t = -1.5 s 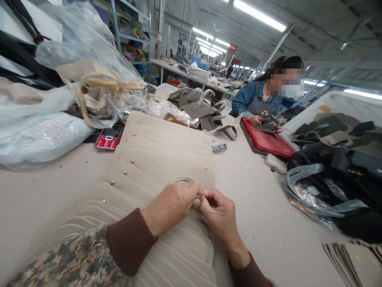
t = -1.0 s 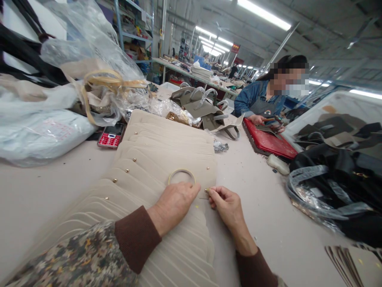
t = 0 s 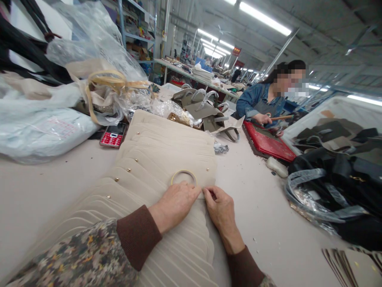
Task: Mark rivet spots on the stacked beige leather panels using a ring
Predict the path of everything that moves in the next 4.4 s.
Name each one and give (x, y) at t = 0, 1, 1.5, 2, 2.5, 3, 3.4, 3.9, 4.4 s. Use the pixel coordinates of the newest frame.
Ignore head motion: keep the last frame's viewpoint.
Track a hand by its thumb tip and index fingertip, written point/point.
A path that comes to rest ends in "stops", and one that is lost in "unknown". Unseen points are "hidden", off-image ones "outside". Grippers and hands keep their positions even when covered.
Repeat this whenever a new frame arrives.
left hand: (192, 195)/(195, 198) (198, 200)/(204, 192) (197, 195)/(198, 201) (192, 194)/(193, 199) (191, 196)/(191, 201) (191, 195)/(191, 200) (193, 191)/(193, 195) (197, 198)/(203, 188) (196, 194)/(197, 198)
right hand: (206, 190)/(203, 193) (205, 198)/(198, 200) (205, 192)/(203, 196) (204, 190)/(202, 194) (206, 193)/(204, 195) (204, 190)/(202, 195) (199, 201)/(203, 213) (204, 196)/(199, 190) (205, 197)/(200, 198)

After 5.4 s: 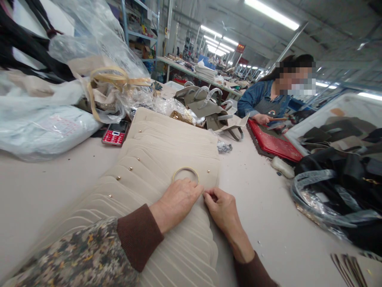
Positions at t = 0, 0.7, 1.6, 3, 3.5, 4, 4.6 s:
thin yellowish tape ring: (185, 181) (185, 182) (189, 186) (184, 181) (184, 182) (183, 183) (189, 188)
left hand: (196, 193)/(196, 198) (196, 193)/(195, 198) (201, 195)/(211, 182) (194, 194)/(195, 199) (192, 194)/(194, 199) (194, 194)/(195, 198) (201, 200)/(210, 188)
right hand: (207, 193)/(203, 197) (207, 192)/(204, 195) (211, 194)/(207, 187) (206, 197)/(203, 202) (209, 196)/(207, 199) (204, 196)/(205, 209) (210, 199)/(203, 195)

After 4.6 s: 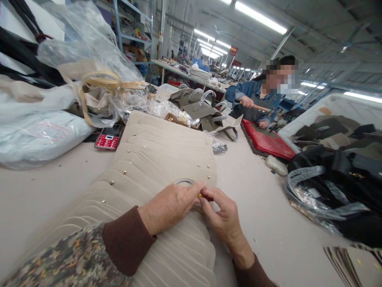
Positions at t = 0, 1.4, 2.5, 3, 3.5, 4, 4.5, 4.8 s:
thin yellowish tape ring: (184, 190) (181, 185) hidden (188, 185) (187, 187) (181, 182) stops
left hand: (196, 201)/(205, 189) (192, 197)/(193, 201) unknown
right hand: (205, 199)/(199, 196) (206, 199)/(204, 202) (201, 203)/(208, 219) (207, 196)/(199, 196) (206, 193)/(202, 198) (207, 194)/(207, 200) (211, 195)/(211, 197) (209, 195)/(205, 199)

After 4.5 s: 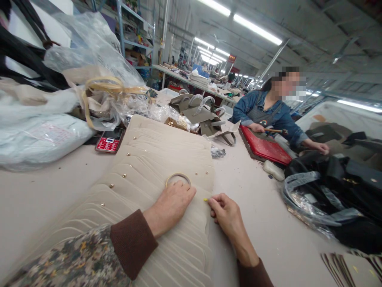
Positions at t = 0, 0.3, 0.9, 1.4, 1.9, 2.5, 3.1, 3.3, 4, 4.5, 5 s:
thin yellowish tape ring: (178, 187) (178, 187) (178, 181) (176, 185) (168, 195) (154, 217) (165, 187) (159, 191) (162, 187) (173, 190) (175, 193)
fanned stack of beige leather panels: (144, 224) (144, 224) (144, 224) (144, 224) (133, 264) outside (116, 251) stops
left hand: (187, 196)/(189, 200) (186, 196)/(189, 199) (186, 190)/(189, 193) (183, 198)/(187, 199) (184, 212)/(184, 205) (167, 252)/(173, 238) (172, 198)/(180, 197) (162, 206)/(174, 204) (174, 195)/(177, 199) (184, 198)/(193, 187) (184, 205)/(189, 203)
right hand: (209, 199)/(209, 201) (207, 199)/(203, 203) (202, 207)/(201, 215) (203, 202)/(200, 204) (186, 222)/(185, 209) (154, 286)/(161, 262) (191, 221)/(190, 212) (212, 191)/(219, 180) (208, 188)/(210, 176) (196, 198)/(191, 192) (195, 204)/(187, 207)

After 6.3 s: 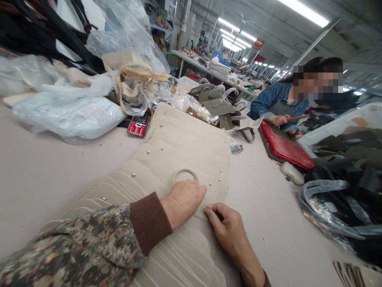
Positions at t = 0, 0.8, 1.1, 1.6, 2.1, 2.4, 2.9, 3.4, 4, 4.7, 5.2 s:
thin yellowish tape ring: (186, 182) (185, 182) (185, 182) (197, 187) (200, 189) (198, 189) (201, 186) (185, 190) (181, 192) stops
left hand: (197, 194)/(198, 197) (197, 195)/(198, 198) (195, 195)/(198, 198) (206, 196)/(211, 198) (211, 201)/(217, 196) (208, 199)/(209, 202) (208, 195)/(209, 200) (191, 203)/(195, 208) (195, 204)/(194, 208) stops
right hand: (207, 209)/(205, 215) (207, 208)/(205, 205) (209, 212)/(206, 214) (206, 212)/(204, 218) (220, 202)/(214, 202) (219, 201)/(213, 203) (218, 190)/(218, 195) (212, 188)/(209, 193) (216, 191)/(213, 193) (213, 191)/(211, 193) (211, 189)/(207, 191)

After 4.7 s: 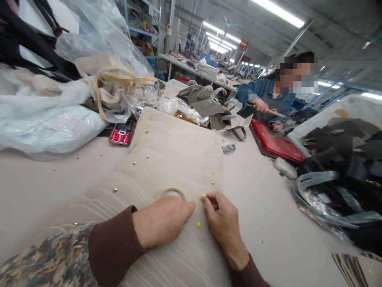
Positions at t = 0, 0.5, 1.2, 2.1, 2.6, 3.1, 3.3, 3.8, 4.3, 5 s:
thin yellowish tape ring: (172, 202) (173, 202) (189, 194) (193, 198) (192, 196) (183, 191) (183, 191) (184, 195) (196, 197) (198, 199)
left hand: (187, 214)/(185, 219) (187, 214)/(185, 219) (200, 207)/(209, 199) (205, 207)/(206, 215) (204, 201)/(204, 206) (191, 204)/(195, 207) (190, 204)/(195, 207) (194, 205)/(197, 210) (208, 214)/(220, 201) (205, 211)/(207, 217)
right hand: (207, 197)/(205, 199) (205, 195)/(201, 198) (210, 207)/(204, 201) (211, 206)/(212, 210) (212, 215)/(212, 222) (208, 214)/(209, 212) (213, 217)/(212, 222) (207, 219)/(207, 230) (218, 213)/(213, 205) (217, 204)/(216, 210)

